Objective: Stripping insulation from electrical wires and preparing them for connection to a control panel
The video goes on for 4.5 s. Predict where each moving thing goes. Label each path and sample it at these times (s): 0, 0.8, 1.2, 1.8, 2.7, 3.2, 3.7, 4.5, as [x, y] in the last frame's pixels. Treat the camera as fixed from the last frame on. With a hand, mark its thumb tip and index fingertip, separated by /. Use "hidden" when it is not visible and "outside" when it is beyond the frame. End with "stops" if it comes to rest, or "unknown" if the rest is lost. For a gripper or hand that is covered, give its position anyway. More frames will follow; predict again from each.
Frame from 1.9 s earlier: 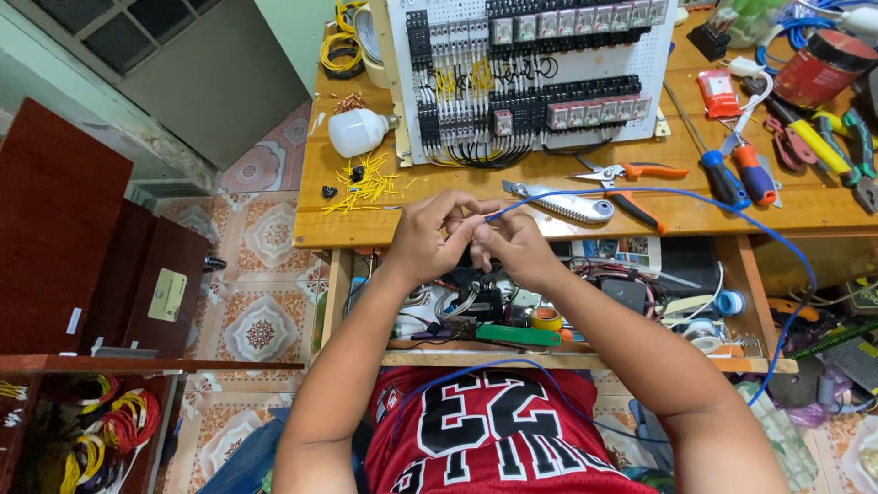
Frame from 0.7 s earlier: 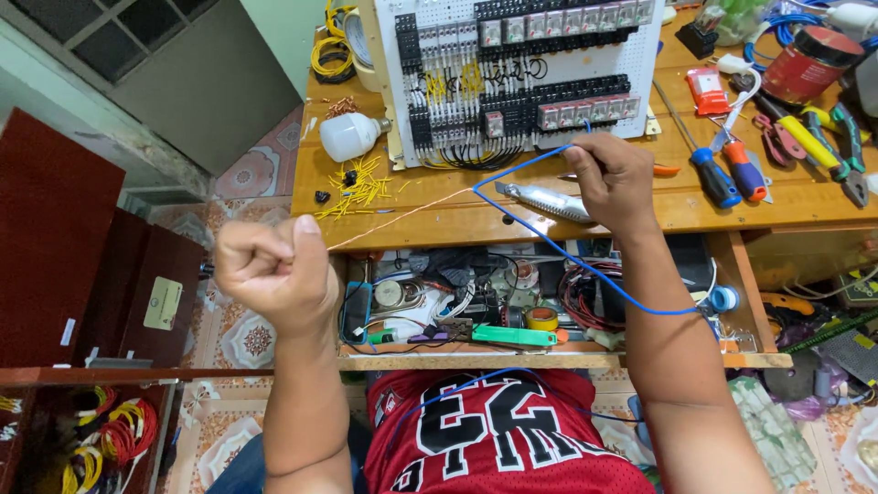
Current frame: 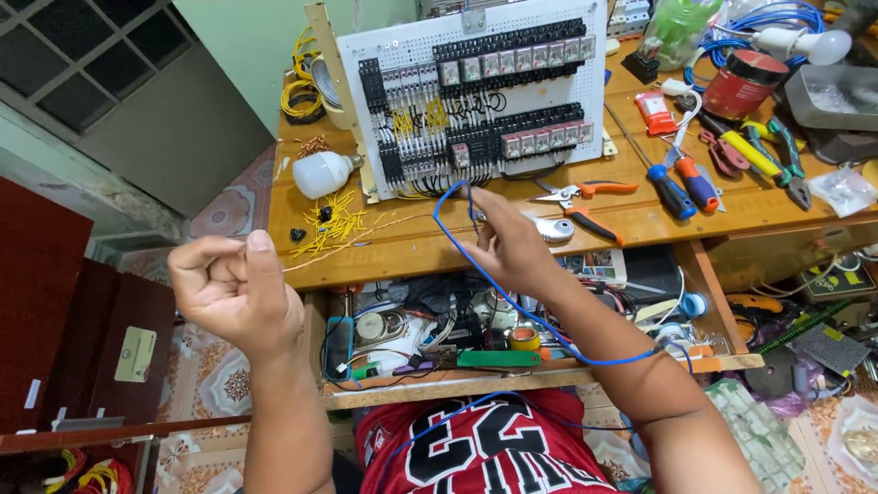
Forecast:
long blue insulated copper wire: [480, 270] [570, 211] [543, 219] [550, 240] [535, 283] [517, 245] [504, 231] [539, 224]
left hand: [254, 233]/[234, 250] [307, 230]/[293, 236] [293, 216]/[293, 221] [450, 256]/[451, 239] [389, 273]/[389, 273] [391, 254]/[402, 256] [408, 238]/[412, 239] [421, 236]/[425, 232]
right hand: [465, 243]/[466, 194] [521, 199]/[486, 217] [507, 203]/[475, 218] [489, 219]/[461, 223] [593, 283]/[584, 289] [561, 237]/[568, 239] [584, 220]/[586, 217] [631, 220]/[630, 223]

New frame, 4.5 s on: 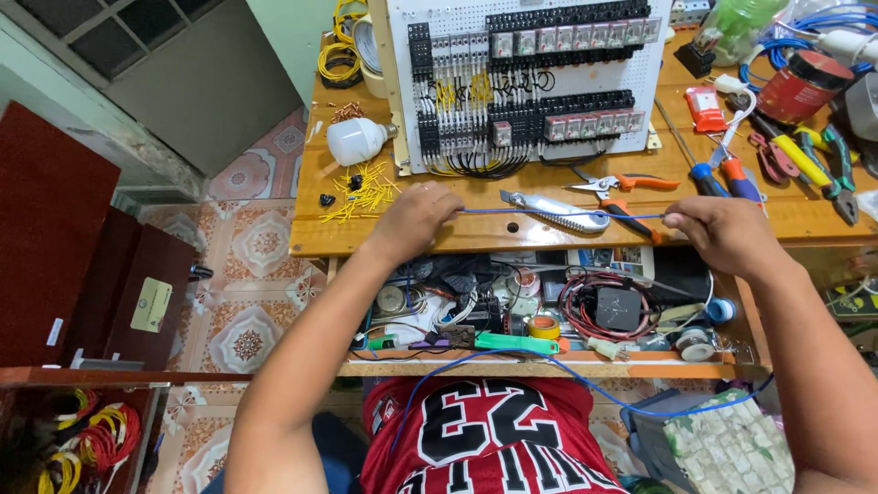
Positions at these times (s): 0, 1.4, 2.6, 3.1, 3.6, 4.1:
long blue insulated copper wire: [576, 213] [520, 217] [505, 208] [483, 207] [480, 206] [474, 213]
silver utility knife: [558, 211] [550, 202] [555, 185] [530, 193] [541, 167] [520, 175]
right hand: [673, 218]/[670, 221] [547, 212]/[549, 186] [540, 207]/[533, 182] [532, 190]/[505, 162] [534, 197]/[507, 167] [495, 191]/[481, 178]

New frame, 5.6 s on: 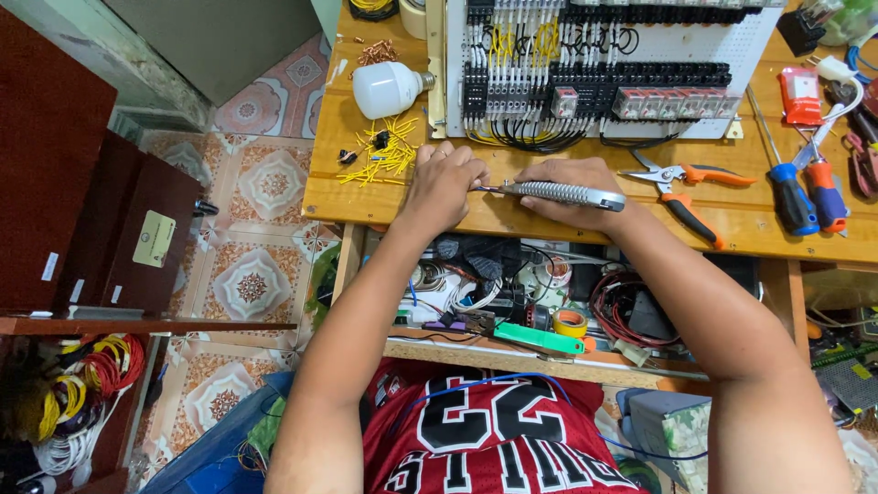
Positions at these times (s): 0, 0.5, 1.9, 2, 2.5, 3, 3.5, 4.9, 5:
long blue insulated copper wire: [492, 189] [496, 188] [498, 191] [498, 192] [498, 190] [499, 191] [500, 190] [543, 193] [541, 183]
silver utility knife: [565, 193] [564, 206] [561, 223] [560, 223] [560, 224] [564, 222] [571, 218] [650, 198] [679, 199]
left hand: [477, 180]/[476, 189] [480, 181]/[484, 186] [486, 183]/[482, 190] [487, 183]/[482, 189] [486, 183]/[484, 189] [486, 183]/[485, 191] [484, 182]/[483, 188] [495, 187]/[488, 181] [492, 176]/[488, 174]
right hand: [522, 197]/[520, 184] [523, 208]/[519, 188] [538, 213]/[517, 204] [538, 214]/[517, 204] [540, 218]/[518, 204] [537, 218]/[518, 207] [544, 214]/[528, 200] [603, 190]/[597, 176] [633, 190]/[628, 173]

